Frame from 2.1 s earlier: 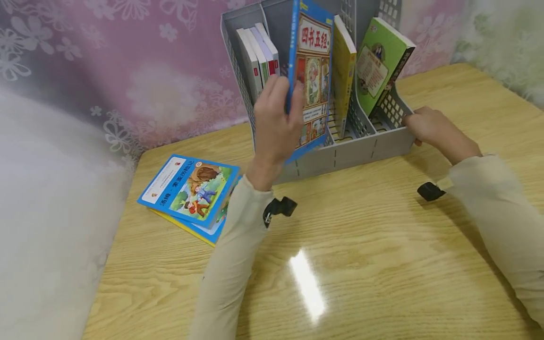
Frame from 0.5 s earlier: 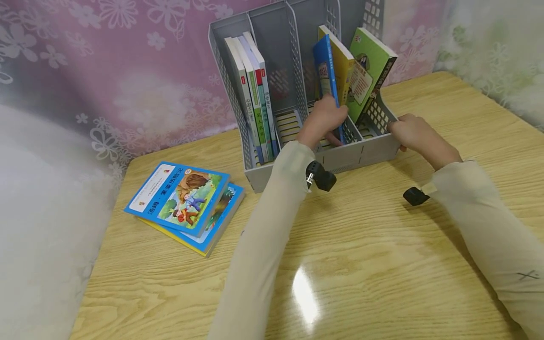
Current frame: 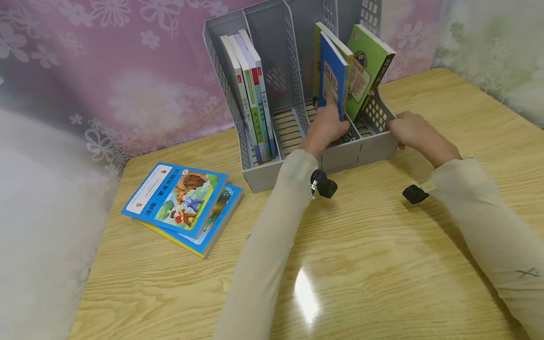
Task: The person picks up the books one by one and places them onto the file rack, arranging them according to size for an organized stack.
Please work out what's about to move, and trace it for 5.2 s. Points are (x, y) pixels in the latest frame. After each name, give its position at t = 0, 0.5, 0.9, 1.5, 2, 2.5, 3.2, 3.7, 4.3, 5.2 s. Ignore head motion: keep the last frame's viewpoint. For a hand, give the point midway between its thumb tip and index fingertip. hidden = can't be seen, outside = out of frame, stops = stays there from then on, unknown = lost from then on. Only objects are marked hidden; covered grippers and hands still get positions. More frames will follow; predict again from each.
blue Tom Sawyer book: (175, 198) (175, 198) (175, 198) (175, 198) (175, 198) (175, 198) (178, 197) (175, 197) (142, 152) (151, 121)
left hand: (340, 105) (336, 105) (338, 106) (345, 123) (336, 118) (278, 136) (155, 198) (146, 197) (111, 138) (166, 133)

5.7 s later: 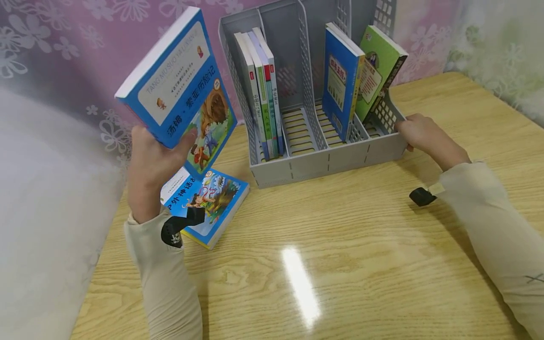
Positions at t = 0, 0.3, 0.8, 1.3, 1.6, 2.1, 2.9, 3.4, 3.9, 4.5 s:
blue Tom Sawyer book: (180, 94) (187, 97) (215, 99) (278, 92) (286, 83) (294, 71) (281, 75) (290, 74) (311, 85) (310, 82)
left hand: (194, 113) (200, 114) (228, 116) (286, 110) (290, 118) (302, 100) (293, 100) (305, 94) (320, 105) (315, 110)

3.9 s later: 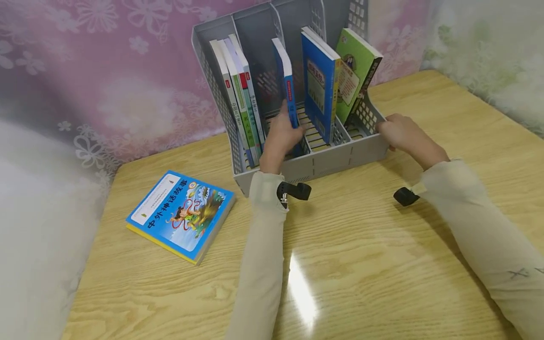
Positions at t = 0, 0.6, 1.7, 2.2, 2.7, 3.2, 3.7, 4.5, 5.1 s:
blue Tom Sawyer book: (287, 90) (286, 87) (280, 82) (274, 94) stops
blue mythology story book: (181, 214) (181, 214) (181, 214) (181, 214) (181, 214) (181, 214) (175, 216) (167, 215) (158, 205)
left hand: (301, 109) (297, 114) (292, 116) (289, 103) (189, 123) (154, 187) (151, 208) (144, 214) (129, 175)

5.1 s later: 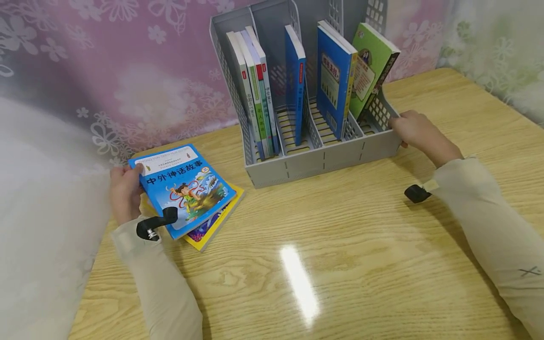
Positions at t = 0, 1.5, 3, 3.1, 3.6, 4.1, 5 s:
blue mythology story book: (182, 188) (175, 129) (198, 101) (212, 96) (274, 88) (291, 61) (296, 68)
left hand: (143, 163) (177, 123) (205, 104) (217, 99) (273, 82) (299, 59) (310, 72)

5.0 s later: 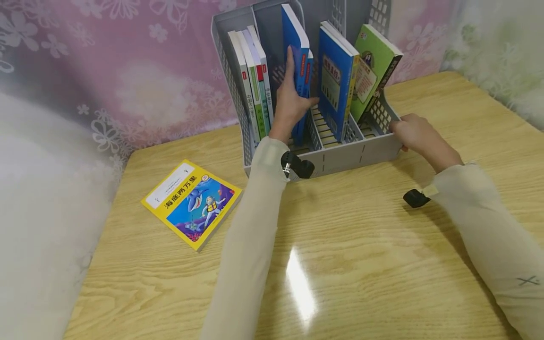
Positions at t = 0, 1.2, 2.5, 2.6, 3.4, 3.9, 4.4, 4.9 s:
blue mythology story book: (298, 69) (298, 77) (294, 79) (294, 79) (293, 87) stops
left hand: (311, 73) (304, 89) (307, 96) (305, 97) (294, 125) (213, 134) (179, 187) (176, 192)

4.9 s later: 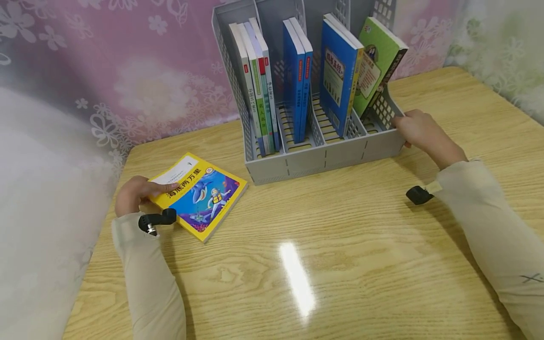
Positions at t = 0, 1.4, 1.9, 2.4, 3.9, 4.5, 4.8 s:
yellow book with undersea cover: (197, 195) (185, 156) (177, 142) (174, 121) (288, 70) (293, 20) (291, 22)
left hand: (176, 188) (155, 128) (143, 112) (119, 97) (267, 6) (298, 15) (300, 25)

